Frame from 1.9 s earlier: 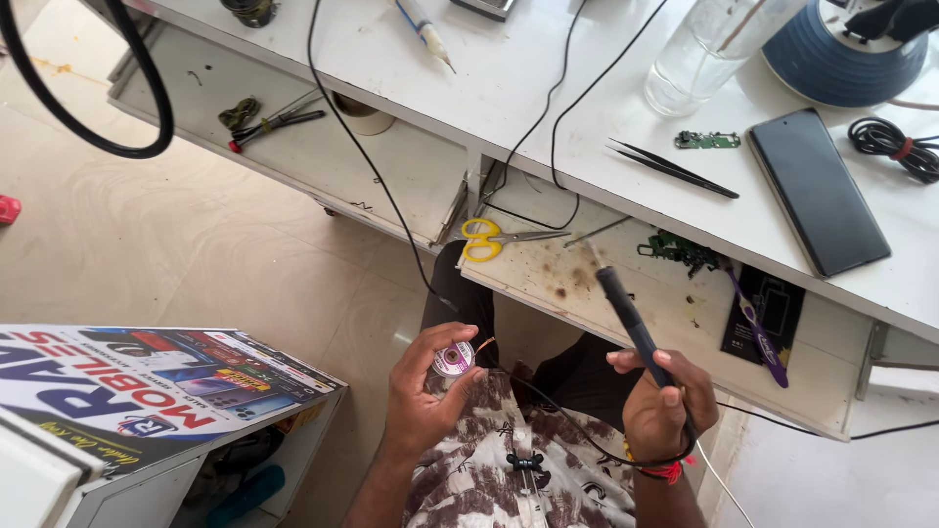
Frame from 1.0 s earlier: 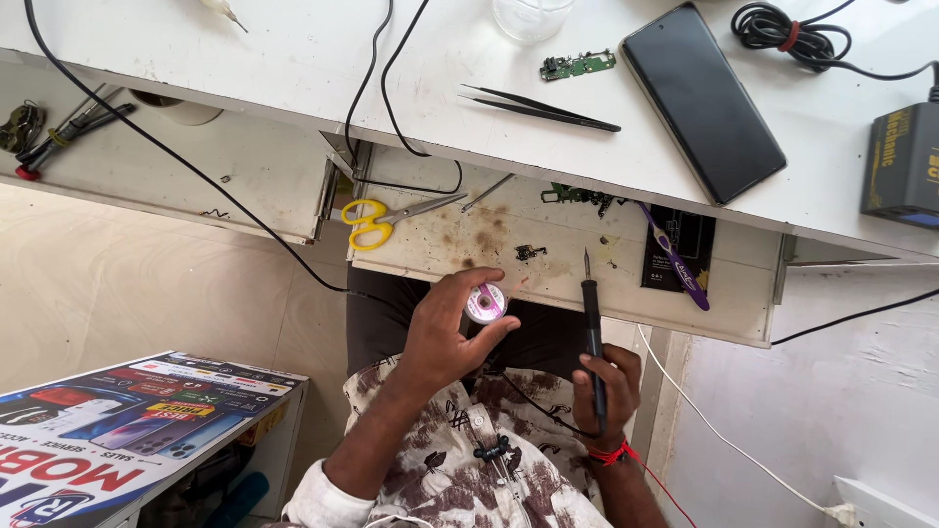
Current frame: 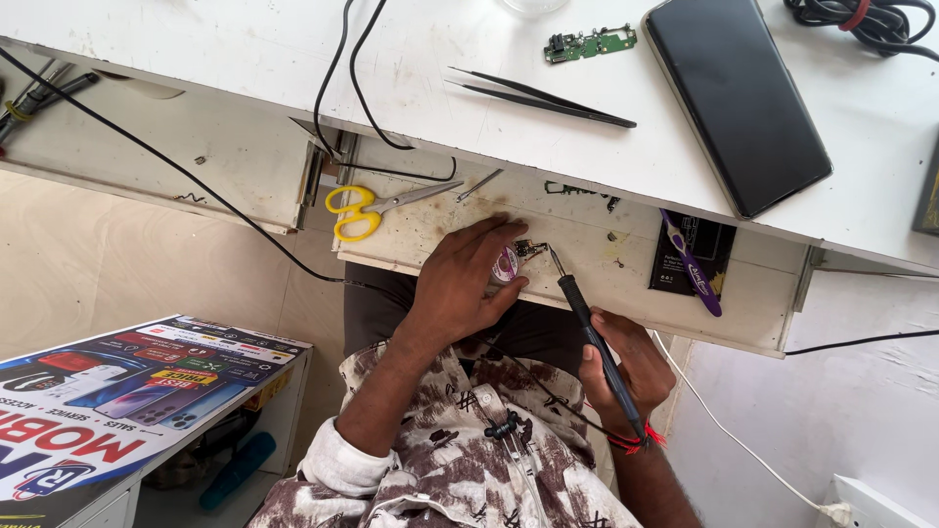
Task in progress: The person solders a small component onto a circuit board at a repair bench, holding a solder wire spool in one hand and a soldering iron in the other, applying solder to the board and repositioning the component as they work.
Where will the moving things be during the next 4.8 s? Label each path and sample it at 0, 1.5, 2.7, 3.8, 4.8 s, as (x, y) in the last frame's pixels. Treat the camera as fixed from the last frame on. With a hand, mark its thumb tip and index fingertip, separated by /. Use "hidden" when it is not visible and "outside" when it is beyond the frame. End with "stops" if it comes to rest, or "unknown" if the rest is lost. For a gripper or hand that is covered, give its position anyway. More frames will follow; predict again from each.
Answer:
black soldering iron: (593, 334) (612, 322) (684, 363) (685, 308) (677, 306)
small spool with purple and white label: (503, 265) (515, 303) (474, 268) stops
flux syringe with blue label: outside outside hidden (500, 232) (513, 243)
small dark circuit board piece: (530, 249) (557, 255) stops
left hand: (522, 283)/(520, 228) (545, 328)/(538, 272) unknown
right hand: (590, 340)/(601, 316) (594, 373)/(617, 312) (659, 391)/(654, 359) (659, 324)/(652, 306) (652, 326)/(647, 308)

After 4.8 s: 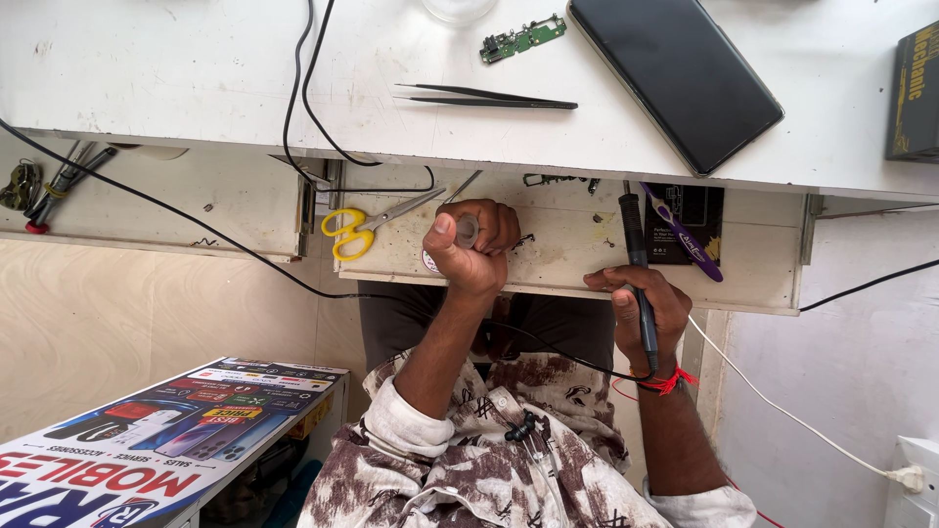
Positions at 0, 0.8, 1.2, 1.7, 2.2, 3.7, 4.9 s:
flux syringe with blue label: (465, 229) (464, 228) (469, 227) (472, 231) (467, 228) (200, 172) (478, 218)
left hand: (439, 213)/(476, 246) (441, 209)/(477, 244) (446, 212)/(481, 245) (447, 215)/(484, 248) (444, 210)/(481, 244) (80, 239)/(79, 220) (507, 224)/(489, 214)

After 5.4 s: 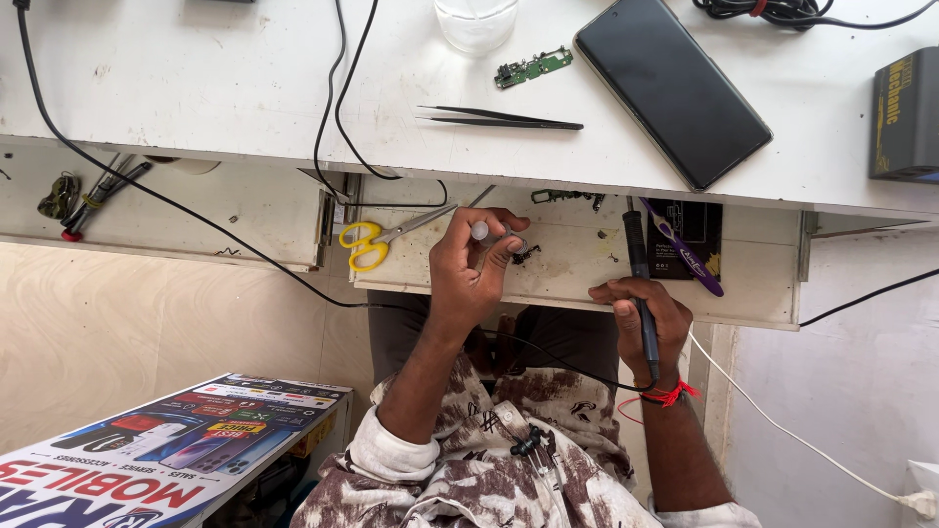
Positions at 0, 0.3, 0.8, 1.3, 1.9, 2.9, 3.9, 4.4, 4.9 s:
black soldering iron: (640, 280) (641, 280) (642, 279) (642, 280) (648, 277) (631, 278) (609, 317) stops
small spool with purple and white label: (448, 271) (448, 271) (448, 271) (448, 271) (448, 271) (466, 259) (522, 270) stops
flux syringe with blue label: (489, 235) (487, 234) (488, 234) (447, 268) (262, 99) stops
left hand: (519, 240)/(501, 233) (517, 238)/(499, 231) (517, 237)/(500, 231) (399, 243)/(399, 238) (260, 126)/(205, 144) (484, 274)/(464, 236) (531, 283)/(527, 252) stops
right hand: (616, 296)/(613, 283) (616, 296)/(613, 282) (617, 294)/(614, 281) (618, 293)/(614, 281) (622, 286)/(620, 273) (617, 321)/(628, 268) (607, 324)/(613, 294) stops

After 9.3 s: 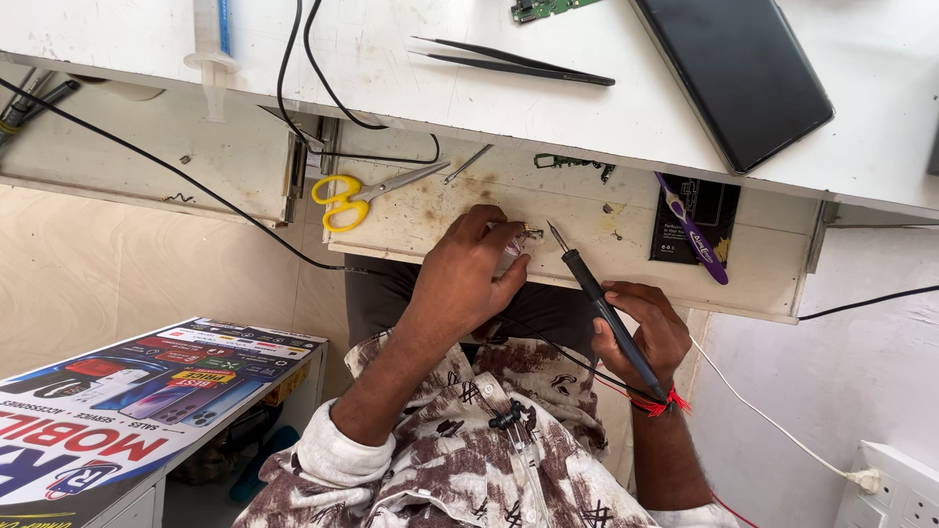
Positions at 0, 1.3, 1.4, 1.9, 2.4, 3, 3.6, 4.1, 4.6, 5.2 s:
black soldering iron: (605, 307) (575, 325) (574, 325) (574, 324) (565, 328) (557, 332) (612, 333) (594, 334) (589, 316) (604, 303)
small spool with purple and white label: (512, 245) (498, 246) (497, 246) (502, 246) (503, 246) (506, 248) (507, 249) (476, 206) (484, 205) (496, 222)
small dark circuit board piece: (533, 233) (525, 229) (525, 229) (527, 230) (528, 230) (528, 231) (532, 233) (528, 222) (528, 222) (524, 212)
left hand: (521, 262)/(517, 229) (511, 264)/(511, 230) (511, 263)/(511, 230) (512, 263)/(514, 231) (516, 259)/(513, 230) (516, 259)/(511, 233) (516, 264)/(524, 218) (493, 227)/(480, 190) (501, 223)/(489, 192) (513, 238)/(503, 198)
right hand: (594, 311)/(615, 294) (569, 330)/(585, 314) (568, 329)/(585, 313) (568, 331)/(582, 315) (558, 338)/(568, 321) (549, 345)/(557, 324) (609, 342)/(625, 328) (592, 336)/(602, 322) (587, 320)/(597, 308) (599, 308)/(614, 295)

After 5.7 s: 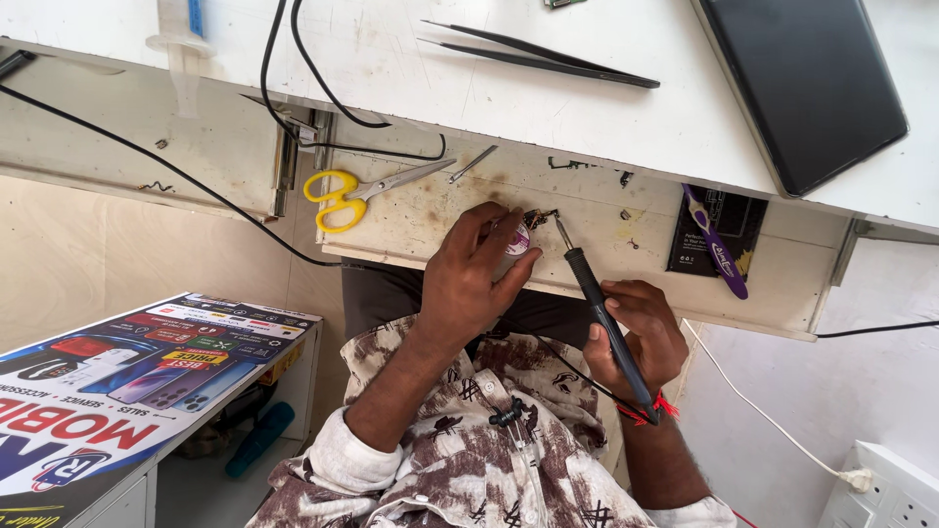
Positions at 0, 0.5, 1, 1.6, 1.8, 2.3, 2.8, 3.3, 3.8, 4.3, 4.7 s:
black soldering iron: (603, 312) (599, 313) (594, 313) (590, 313) (589, 314) (680, 370) (643, 314) (615, 321) (629, 323) (623, 329) (617, 320)
small spool with purple and white label: (515, 239) (515, 241) (515, 241) (516, 239) (518, 239) (519, 237) (512, 231) (478, 208) (519, 241) stops
left hand: (534, 255)/(517, 213) (531, 255)/(516, 216) (532, 256)/(519, 218) (535, 255)/(526, 222) (538, 253)/(526, 221) (539, 255)/(531, 219) (535, 251)/(517, 202) (500, 232)/(488, 182) (532, 262)/(543, 211) (541, 265)/(543, 217) (540, 263)/(533, 217)
right hand: (595, 316)/(614, 307) (590, 317)/(607, 310) (583, 315)/(601, 309) (580, 320)/(595, 315) (580, 324)/(593, 314) (677, 384)/(695, 370) (641, 318)/(656, 312) (612, 324)/(624, 318) (627, 330)/(641, 322) (620, 336)/(633, 327) (615, 326)/(628, 319)

